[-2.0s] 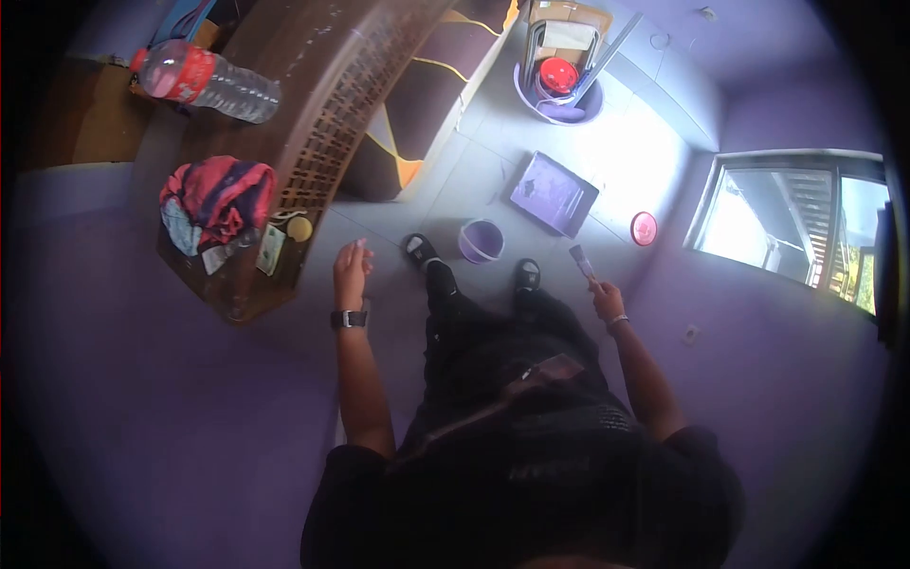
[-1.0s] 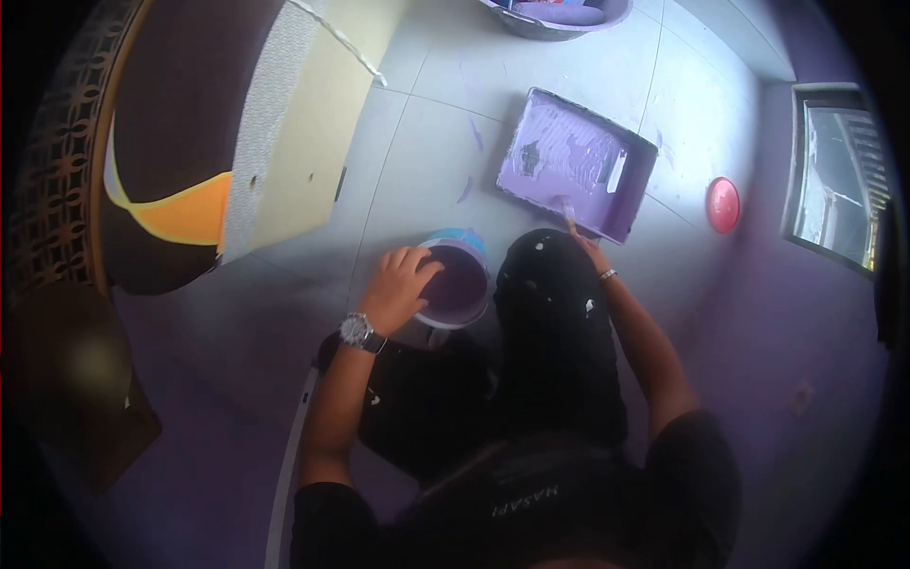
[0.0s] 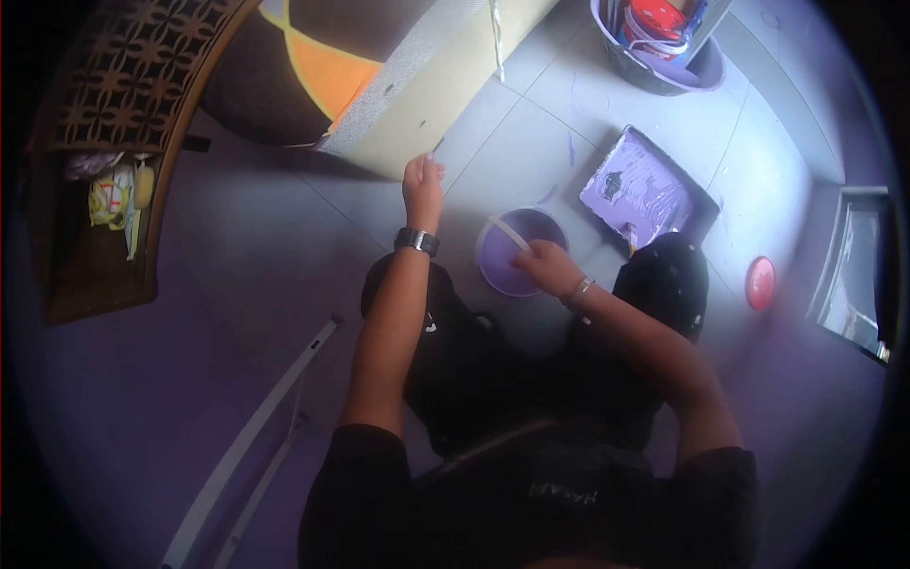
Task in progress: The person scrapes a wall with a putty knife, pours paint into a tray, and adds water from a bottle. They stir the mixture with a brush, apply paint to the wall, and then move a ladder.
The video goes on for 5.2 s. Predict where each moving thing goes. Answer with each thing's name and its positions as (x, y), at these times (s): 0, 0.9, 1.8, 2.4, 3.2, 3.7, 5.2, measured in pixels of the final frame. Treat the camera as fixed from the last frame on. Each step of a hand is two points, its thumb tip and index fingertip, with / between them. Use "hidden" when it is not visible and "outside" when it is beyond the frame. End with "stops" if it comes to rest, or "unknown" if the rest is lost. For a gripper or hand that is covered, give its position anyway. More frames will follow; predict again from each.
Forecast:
small paint bucket with white handle: (520, 249) (691, 214) (707, 221) (701, 211) (707, 211) (702, 211) (690, 199)
left hand: (435, 160)/(435, 156) (637, 202)/(641, 187) (667, 164)/(664, 164) (657, 151)/(657, 156) (673, 155)/(668, 158) (666, 154)/(660, 158) (665, 183)/(660, 175)
right hand: (513, 258)/(526, 269) (692, 198)/(690, 204) (724, 198)/(718, 205) (723, 186)/(720, 197) (737, 185)/(730, 199) (736, 184)/(730, 201) (757, 177)/(741, 194)

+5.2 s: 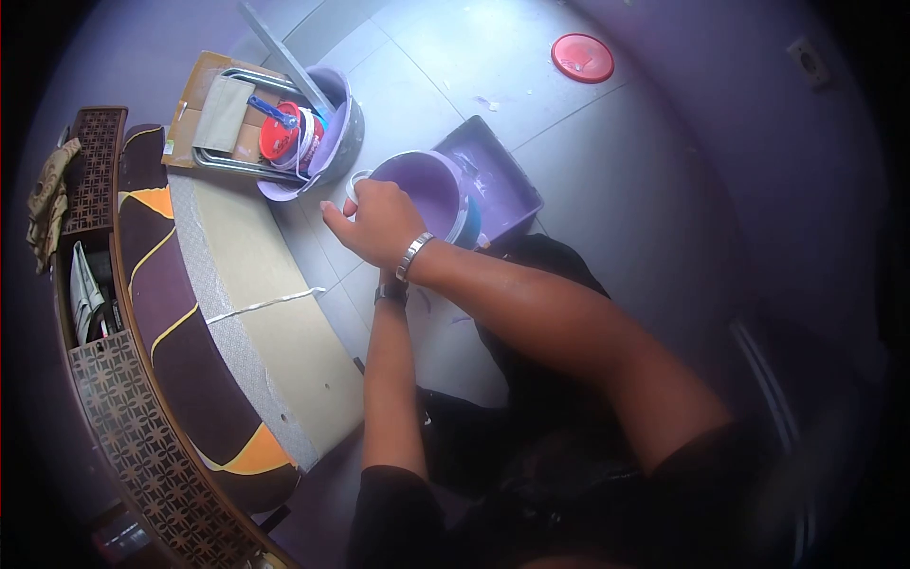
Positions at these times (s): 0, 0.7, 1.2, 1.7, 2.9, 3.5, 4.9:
small paint bucket with white handle: (425, 195) (426, 187) (415, 188) (391, 214) (385, 338) stops
small paintbrush: (485, 245) (485, 245) (485, 245) (485, 245) (485, 245) (476, 241) (406, 233)
left hand: (400, 229)/(401, 218) (381, 347)/(391, 340) (382, 345)/(393, 342) (366, 363)/(379, 356) (351, 400)/(358, 391) (349, 415)/(359, 400) (347, 439)/(360, 412)
right hand: (327, 209)/(359, 217) (332, 180)/(360, 180) (326, 194)/(350, 191) (317, 209)/(340, 218) (360, 388)/(366, 372) (483, 256)/(490, 244) (420, 230)/(417, 223)

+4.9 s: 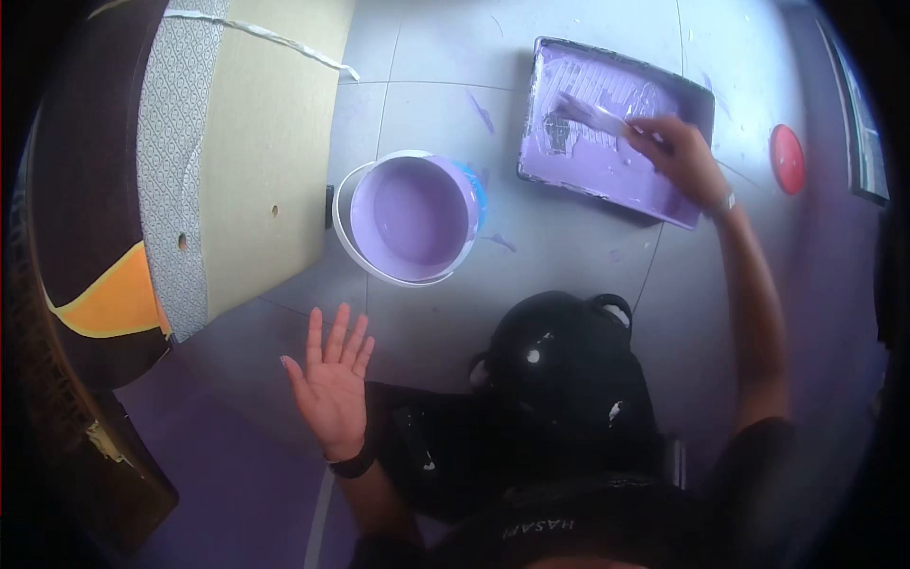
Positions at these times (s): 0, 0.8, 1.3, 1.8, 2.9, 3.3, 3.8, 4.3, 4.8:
purple-coated paint tray: (614, 131) (614, 131) (614, 131) (614, 131) (647, 166) (697, 198) stops
small paintbrush: (604, 119) (661, 162) (671, 150) (689, 144) (681, 218) (704, 241) hidden hidden hidden
left hand: (278, 357)/(318, 309) (284, 312)/(331, 267) (275, 304)/(321, 261) (282, 302)/(286, 266) (604, 208)/(556, 181) (588, 254)/(586, 248) unknown
right hand: (637, 141)/(632, 126) (676, 200)/(676, 180) (694, 195)/(685, 176) (713, 182)/(702, 155) (689, 248)/(688, 235) (715, 270)/(723, 268) (756, 231)/(760, 226) (824, 319)/(824, 299) unknown

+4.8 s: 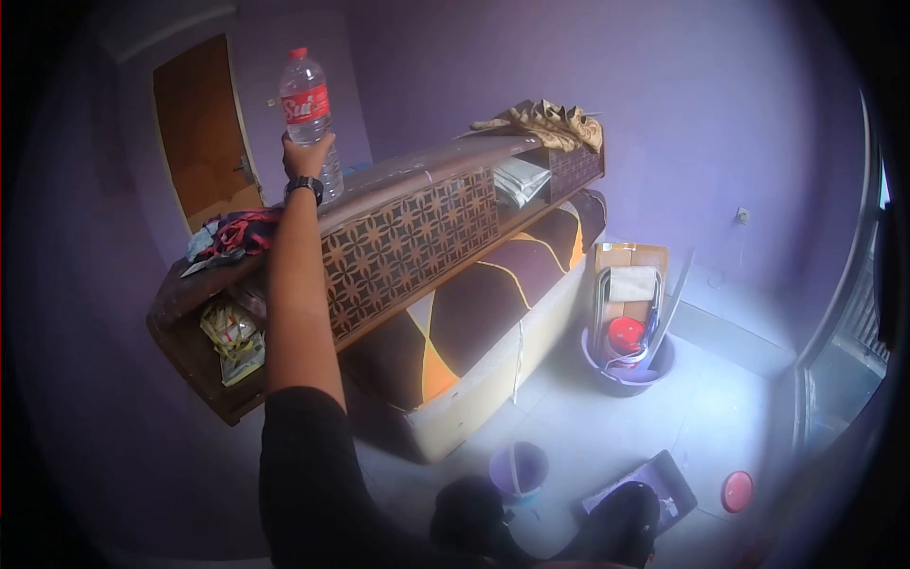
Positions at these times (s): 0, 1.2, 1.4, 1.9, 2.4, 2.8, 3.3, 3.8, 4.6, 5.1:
clear water bottle with red label: (309, 121) (616, 457) (637, 468) (646, 480) (648, 481) (650, 478) (650, 477) (651, 479) (655, 478) (653, 467)
small red bottle cap: (299, 54) (674, 427) (695, 420) (771, 445) (778, 448) (781, 449) (779, 446) (778, 447) (776, 447) (712, 438)
left hand: (330, 136)/(296, 137) (595, 489)/(609, 446) (616, 499)/(628, 466) (627, 499)/(632, 479) (635, 496)/(639, 477) (638, 495)/(641, 476) (638, 492)/(641, 475) (638, 493)/(642, 475) (641, 494)/(647, 474) (642, 489)/(650, 461)
right hand: (736, 491)/(742, 481) (671, 441)/(671, 428) (694, 436)/(691, 419) (775, 453)/(783, 449) (777, 455)/(784, 450) (779, 455)/(785, 450) (775, 452)/(782, 446) (775, 452)/(782, 447) (767, 447)/(771, 442) (695, 448)/(698, 437)

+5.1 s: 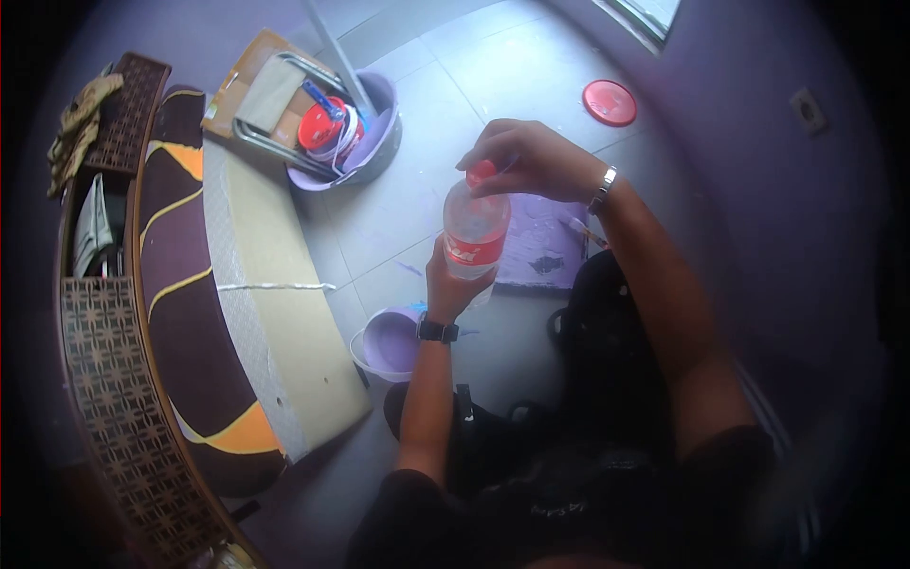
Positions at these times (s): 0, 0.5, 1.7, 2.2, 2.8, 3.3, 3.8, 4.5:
purple-coated paint tray: (539, 242) (539, 242) (539, 242) (539, 242) (525, 218) (514, 218) (515, 218) (523, 213)
clear water bottle with red label: (473, 236) (404, 282) (377, 241) (409, 238) (405, 257) stops
small red bottle cap: (481, 174) (383, 253) (375, 198) (392, 226) (396, 256) stops
left hand: (496, 266)/(464, 230) (452, 288)/(412, 258) (424, 238)/(380, 239) (432, 240)/(405, 239) (455, 257)/(433, 271) (508, 242)/(491, 218) (494, 227)/(479, 218) (475, 208)/(484, 209)
right hand: (484, 188)/(470, 166) (402, 264)/(364, 249) (460, 206)/(456, 207) (590, 256)/(590, 257) (589, 222)/(585, 226) (595, 218)/(586, 226) (590, 218)/(581, 223) (600, 210)/(591, 208)

